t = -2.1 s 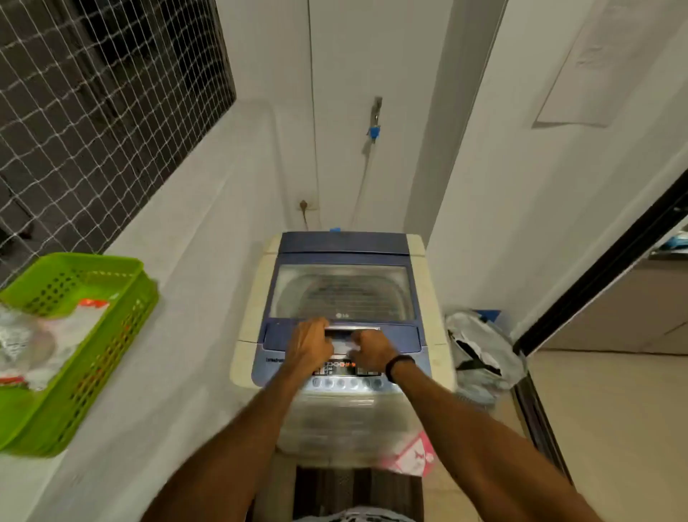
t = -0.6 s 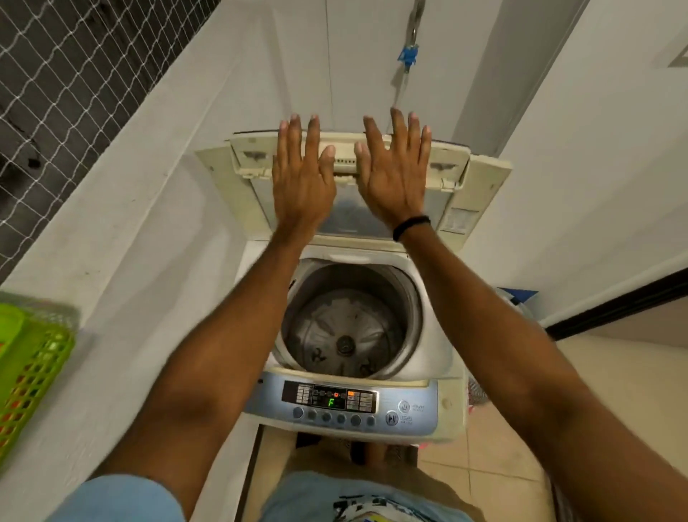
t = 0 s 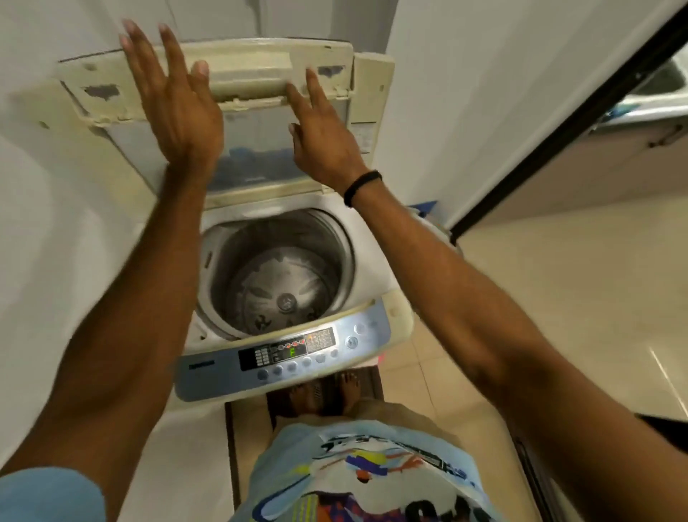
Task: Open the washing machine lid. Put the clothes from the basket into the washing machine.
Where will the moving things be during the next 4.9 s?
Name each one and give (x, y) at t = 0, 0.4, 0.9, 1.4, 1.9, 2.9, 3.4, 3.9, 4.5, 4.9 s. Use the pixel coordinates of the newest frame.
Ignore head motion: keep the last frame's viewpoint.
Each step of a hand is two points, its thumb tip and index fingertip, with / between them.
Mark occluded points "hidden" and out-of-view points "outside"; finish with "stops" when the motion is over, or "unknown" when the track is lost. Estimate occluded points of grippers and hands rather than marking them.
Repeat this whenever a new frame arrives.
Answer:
washing machine lid: (239, 135) (225, 141) stops
fabric laundry basket: (435, 231) (435, 231) (435, 231) (428, 238) (410, 259) (439, 259) stops
black garment: hidden (417, 251) (417, 251) (405, 258) (412, 265) (457, 233) (472, 192) (395, 209) (249, 242) (263, 286)
left hand: (197, 64)/(159, 35) (411, 271)/(414, 264) (468, 283)/(463, 283) (421, 281)/(420, 275) (410, 297)/(403, 299) (472, 220)/(478, 219) (499, 145)/(497, 148) (460, 188)/(465, 184) (272, 263)/(257, 264) (401, 259)/(389, 258)
right hand: (305, 134)/(300, 95) (439, 262)/(439, 277) (475, 278)/(481, 278) (414, 271)/(417, 260) (436, 258)/(440, 264) unknown

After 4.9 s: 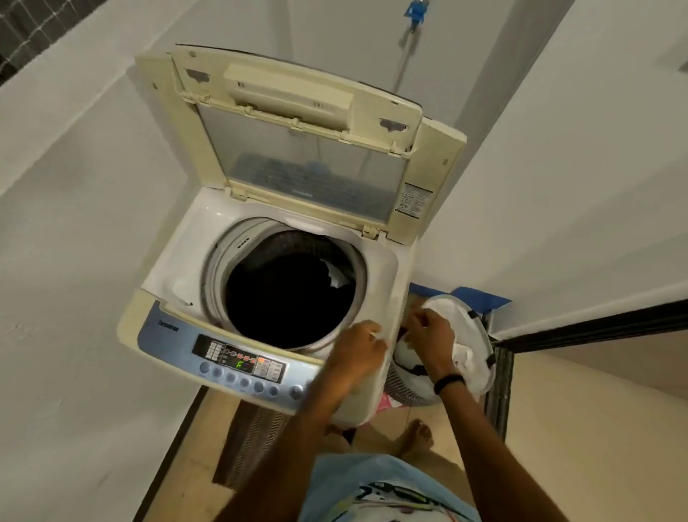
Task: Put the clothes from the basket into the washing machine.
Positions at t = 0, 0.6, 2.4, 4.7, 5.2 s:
white garment: (473, 333) (473, 333) (356, 282) (288, 297) (288, 297)
grey-blue garment: hidden (458, 335) hidden (559, 348) (407, 304)
left hand: (384, 343)/(379, 334) (462, 379)/(455, 380) (336, 288)/(345, 281) (510, 330)/(510, 325) unknown
right hand: (410, 321)/(406, 327) (469, 384)/(466, 392) (370, 251)/(355, 255) unknown

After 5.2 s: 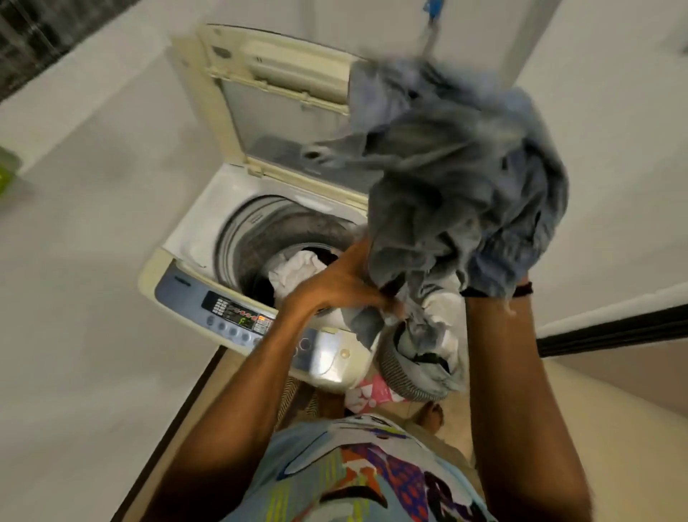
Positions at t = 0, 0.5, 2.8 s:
grey-blue garment: (400, 273) (292, 232) (371, 240)
white garment: (441, 317) hidden (444, 217)

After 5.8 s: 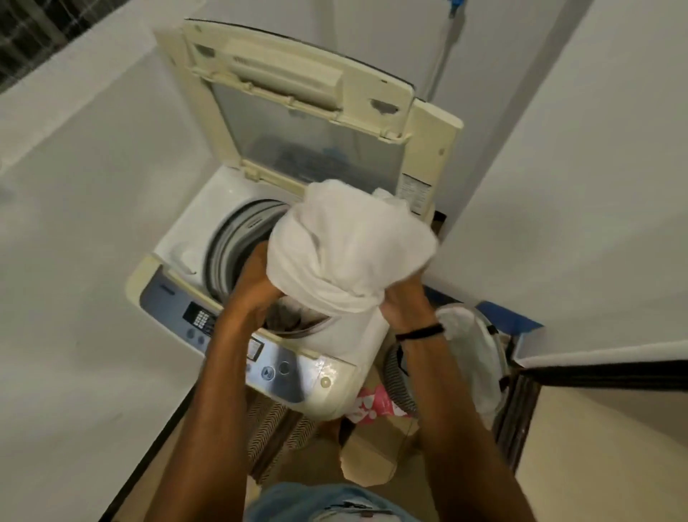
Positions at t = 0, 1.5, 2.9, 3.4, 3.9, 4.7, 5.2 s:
white garment: (346, 248) hidden (306, 304) (306, 304) (306, 304) (306, 304) hidden
blue and navy clothes: hidden (395, 403) hidden (310, 208) (302, 224) (291, 272) (291, 272)
white garment: hidden hidden hidden hidden hidden (471, 350) (437, 363)
left hand: (302, 271)/(297, 250) (435, 355)/(424, 353) (407, 245)/(404, 239) (241, 202)/(201, 167) (236, 196)/(204, 199) (454, 355)/(448, 358) (439, 342)/(432, 331)
right hand: (383, 259)/(384, 246) (432, 370)/(439, 373) unknown

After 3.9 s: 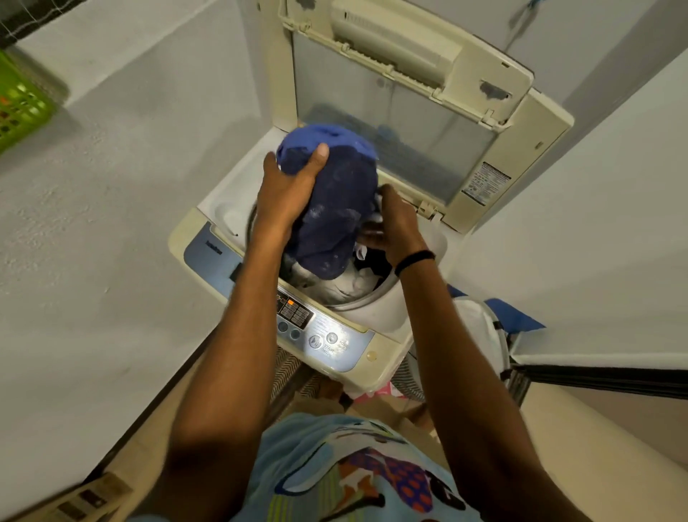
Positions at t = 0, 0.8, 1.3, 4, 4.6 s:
fabric laundry basket: (473, 339) (473, 339) (478, 347) (471, 354) (471, 354)
blue and navy clothes: (328, 199) (319, 242) stops
white garment: hidden (497, 340) (438, 352) (426, 234) (339, 208)
left hand: (331, 161)/(282, 160) (482, 343)/(474, 346) (451, 331)/(445, 320) (350, 243)/(381, 241) (299, 196)/(307, 199)
right hand: (380, 197)/(371, 211) (489, 367)/(485, 373) (439, 365)/(455, 362) (455, 253)/(436, 235) (340, 192)/(348, 188)

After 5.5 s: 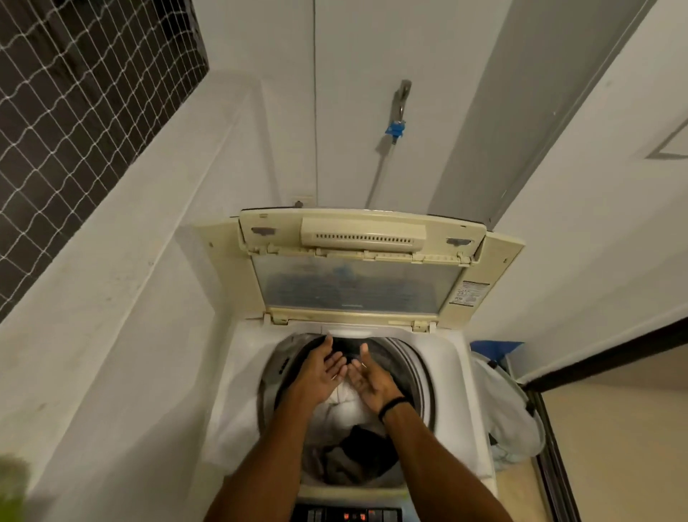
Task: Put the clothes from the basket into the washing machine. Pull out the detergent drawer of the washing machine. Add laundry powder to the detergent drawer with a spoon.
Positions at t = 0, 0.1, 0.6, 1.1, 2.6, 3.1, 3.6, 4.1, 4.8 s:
white detergent drawer: (348, 335) (348, 335) (349, 333) (348, 337) hidden hidden hidden hidden (255, 445)
left hand: (335, 338)/(341, 350) (337, 331)/(342, 344) (343, 327)/(345, 335) (344, 335)/(348, 343) outside unknown
right hand: (361, 349)/(351, 358) (362, 338)/(354, 346) (361, 329)/(358, 338) (360, 343)/(355, 349) (57, 435)/(33, 445) outside outside outside outside

